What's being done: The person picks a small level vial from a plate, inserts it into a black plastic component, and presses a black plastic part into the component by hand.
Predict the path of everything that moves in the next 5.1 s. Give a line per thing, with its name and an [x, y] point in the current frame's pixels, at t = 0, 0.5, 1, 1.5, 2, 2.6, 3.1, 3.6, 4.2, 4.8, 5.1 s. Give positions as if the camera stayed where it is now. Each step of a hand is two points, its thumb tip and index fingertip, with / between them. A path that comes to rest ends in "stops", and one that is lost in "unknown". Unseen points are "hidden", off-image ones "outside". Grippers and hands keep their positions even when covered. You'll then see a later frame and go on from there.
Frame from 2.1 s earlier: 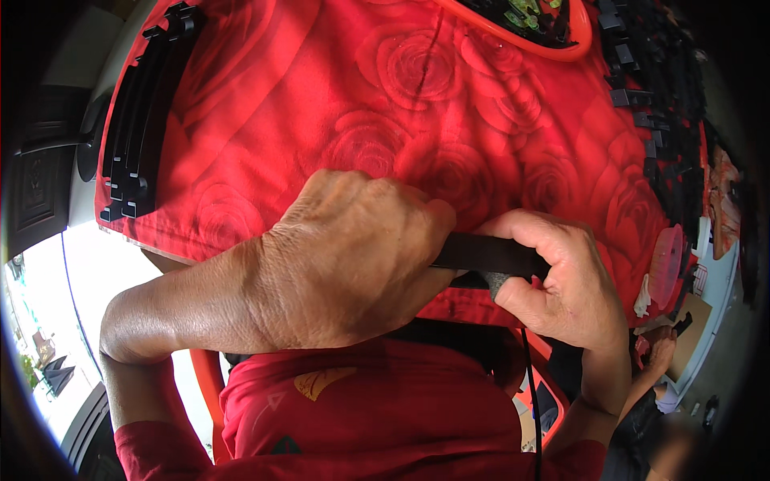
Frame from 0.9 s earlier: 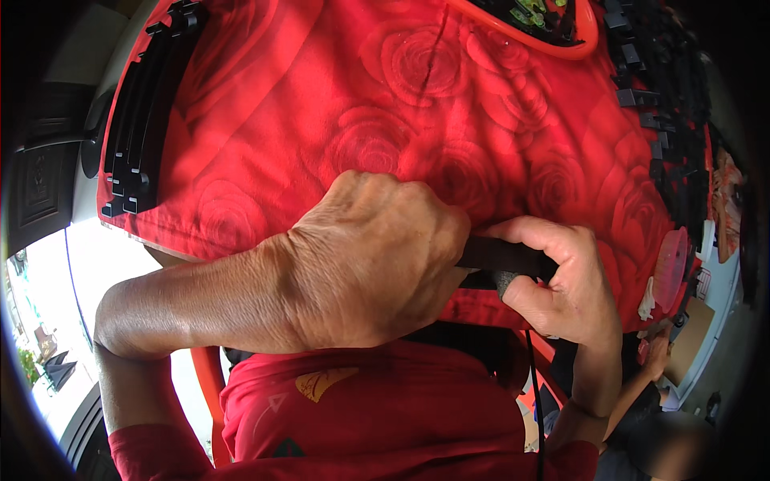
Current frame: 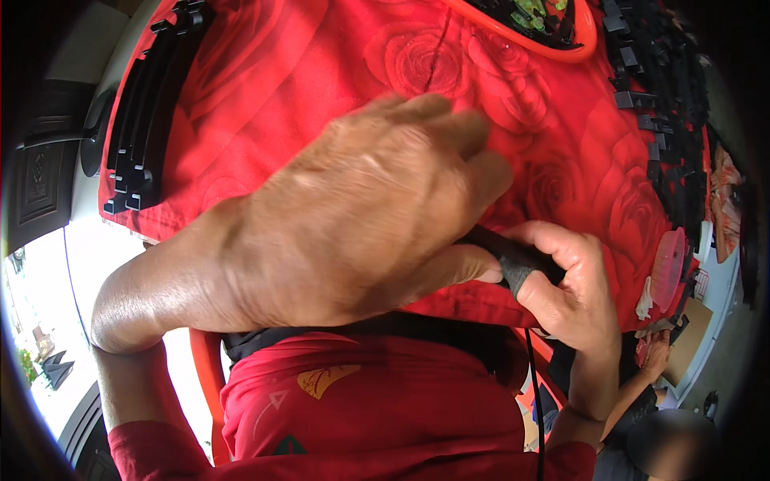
long black plastic component: [475, 237] [461, 240] [458, 204] [455, 191] [450, 192] [455, 220] [450, 223] [450, 224] stops
left hand: [471, 271]/[458, 200] [498, 176]/[518, 105] [440, 343]/[453, 257] [458, 326]/[433, 261] [452, 325]/[430, 272] [427, 311]/[427, 242] [425, 297]/[419, 231] [430, 300]/[422, 237] [427, 297]/[416, 253] [425, 295]/[418, 241] [423, 296]/[420, 244]
right hand: [516, 274]/[500, 252] [474, 296]/[474, 254] [491, 212]/[486, 172] [469, 210]/[467, 181] [466, 211]/[464, 183] [474, 224]/[477, 186] [470, 264]/[468, 223] [471, 249]/[471, 230] [472, 252]/[472, 235] [469, 250]/[476, 236] [473, 238]/[475, 229]

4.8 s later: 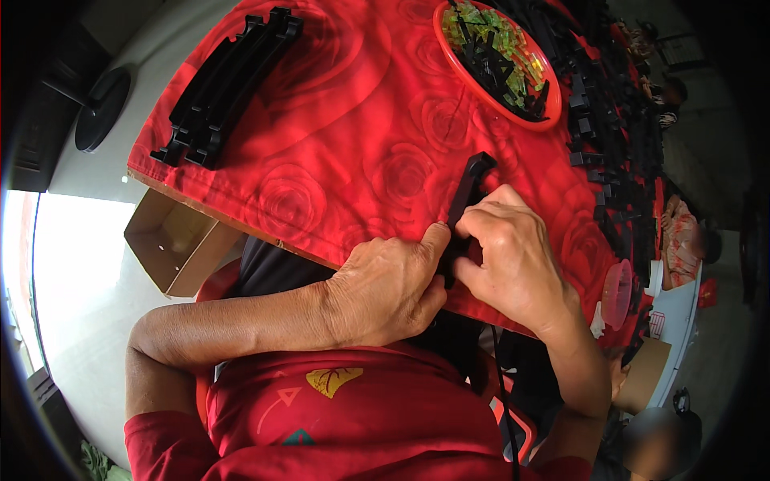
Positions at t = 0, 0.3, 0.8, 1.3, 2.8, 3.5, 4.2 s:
long black plastic component: [454, 234] [454, 234] [455, 237] [457, 228] [463, 223] [465, 245] [447, 283]
left hand: [432, 284]/[428, 243] [430, 285]/[428, 246] [431, 284]/[429, 238] [433, 287]/[436, 230] [443, 252]/[433, 221] [447, 280]/[441, 247] [425, 312]/[439, 280]
right hand: [463, 253]/[471, 239] [467, 243]/[470, 234] [466, 251]/[475, 240] [466, 240]/[465, 235] [466, 234]/[465, 215] [468, 261]/[473, 246] [448, 297]/[456, 286]

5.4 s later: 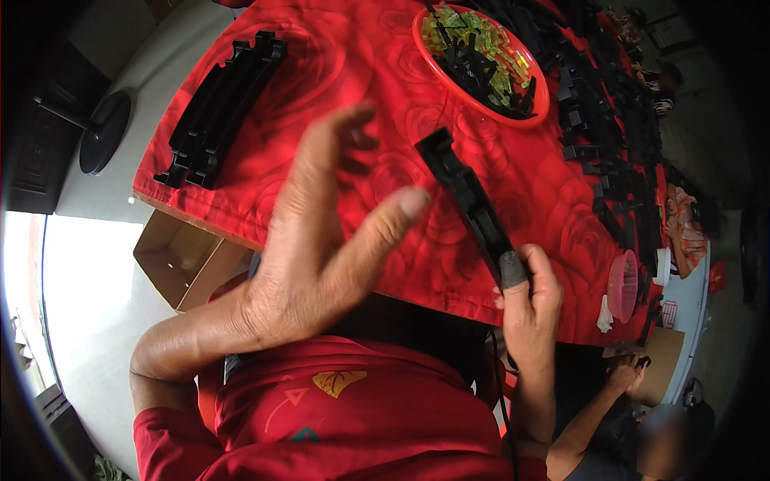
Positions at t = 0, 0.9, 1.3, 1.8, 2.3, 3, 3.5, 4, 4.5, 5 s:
long black plastic component: [479, 216] [432, 273] [433, 275] [432, 292] [452, 275] [458, 257] [461, 255] stops
left hand: [426, 211]/[381, 101] [431, 291]/[436, 257] [427, 295]/[432, 265] [431, 306]/[437, 272] [453, 290]/[451, 245] [441, 354]/[449, 288] [443, 347]/[441, 285] [441, 344]/[446, 281] [441, 336]/[462, 261] [441, 340]/[444, 270]
right hand: [502, 264]/[500, 266] [482, 253]/[488, 201] [476, 290]/[472, 263] [458, 311]/[451, 289] [475, 272]/[471, 263] [479, 259]/[484, 248] [480, 254]/[481, 237] [477, 255]/[477, 234] [490, 240]/[483, 237] [479, 248]/[481, 230]

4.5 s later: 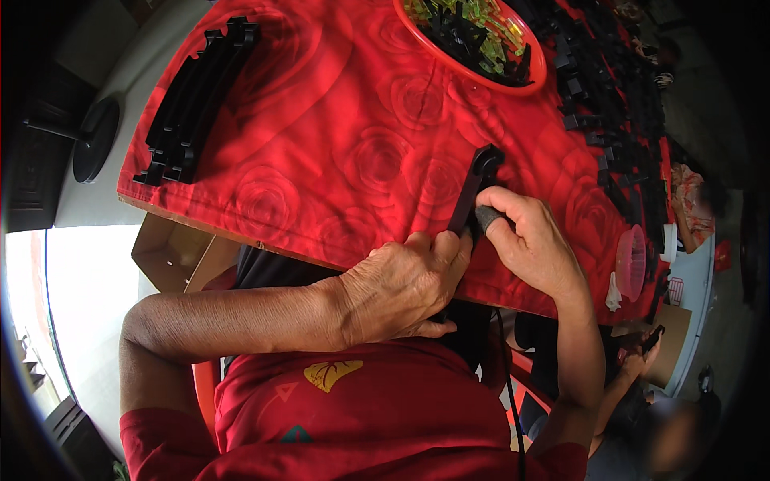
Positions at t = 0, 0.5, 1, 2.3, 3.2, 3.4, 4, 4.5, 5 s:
long black plastic component: [460, 228] [458, 229] [455, 225] [439, 253] [412, 269] [411, 271] [413, 300] [422, 310] [424, 296]
left hand: [441, 321]/[460, 240] [442, 325]/[442, 250] [434, 319]/[451, 239] [437, 259]/[450, 232] [399, 285]/[417, 260] [394, 289]/[408, 265] [391, 319]/[405, 300] [404, 326]/[417, 302] [411, 311]/[402, 297]
right hand: [490, 216]/[482, 213] [478, 225]/[480, 206] [492, 214]/[493, 186] [478, 235]/[512, 157] [447, 276]/[440, 255] [451, 283]/[445, 263] [444, 308]/[440, 291] [452, 315]/[447, 299] [477, 301]/[467, 284]

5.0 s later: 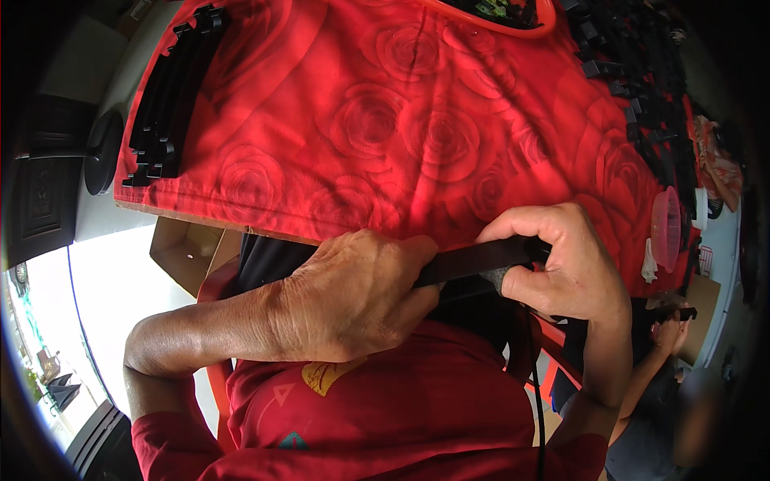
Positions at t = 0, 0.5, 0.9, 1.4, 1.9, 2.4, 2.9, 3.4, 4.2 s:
long black plastic component: [438, 272] [438, 288] [441, 268] [442, 260] [463, 238] [496, 206] [486, 203] stops
left hand: [423, 291]/[413, 274] [431, 310]/[402, 294] [434, 286]/[412, 267] [437, 284]/[413, 261] [440, 268]/[442, 239] [469, 301]/[490, 188] [474, 305]/[483, 233] [471, 281]/[480, 224] [470, 266]/[468, 243]
right hand: [500, 276]/[487, 256] [500, 293]/[485, 273] [500, 271]/[483, 250] [502, 262]/[492, 248] [515, 225]/[496, 205] [535, 157]/[516, 136] [509, 215]/[527, 202] [505, 188]/[515, 178] [504, 195]/[514, 181]

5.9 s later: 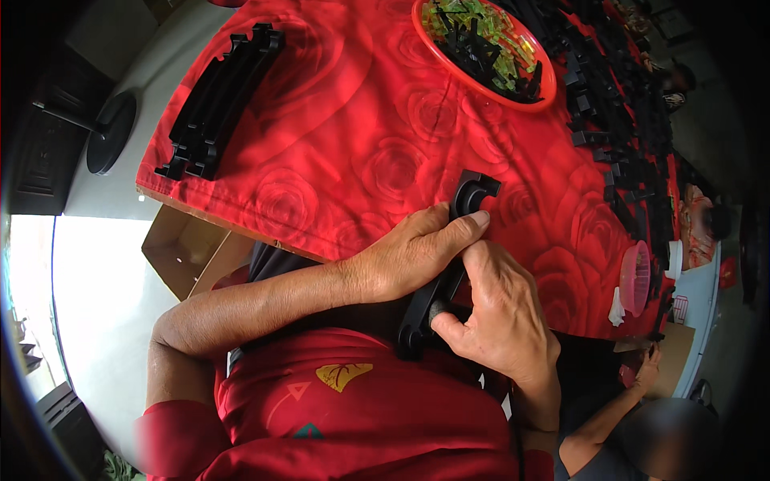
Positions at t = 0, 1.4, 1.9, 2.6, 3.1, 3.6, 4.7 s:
long black plastic component: [443, 274] [447, 289] [442, 263] [456, 276] [460, 261] [465, 259] [469, 239]
left hand: [481, 218]/[476, 241] [489, 234]/[466, 265] [464, 205]/[472, 238] [469, 227]/[485, 243] [472, 209]/[486, 216] [484, 207]/[492, 223] [464, 245]/[457, 232]
right hand: [443, 302]/[457, 250] [430, 321]/[456, 271] [432, 323]/[464, 258] [453, 282]/[442, 274] [458, 277]/[439, 268] [456, 267]/[441, 262] [428, 300]/[437, 240]

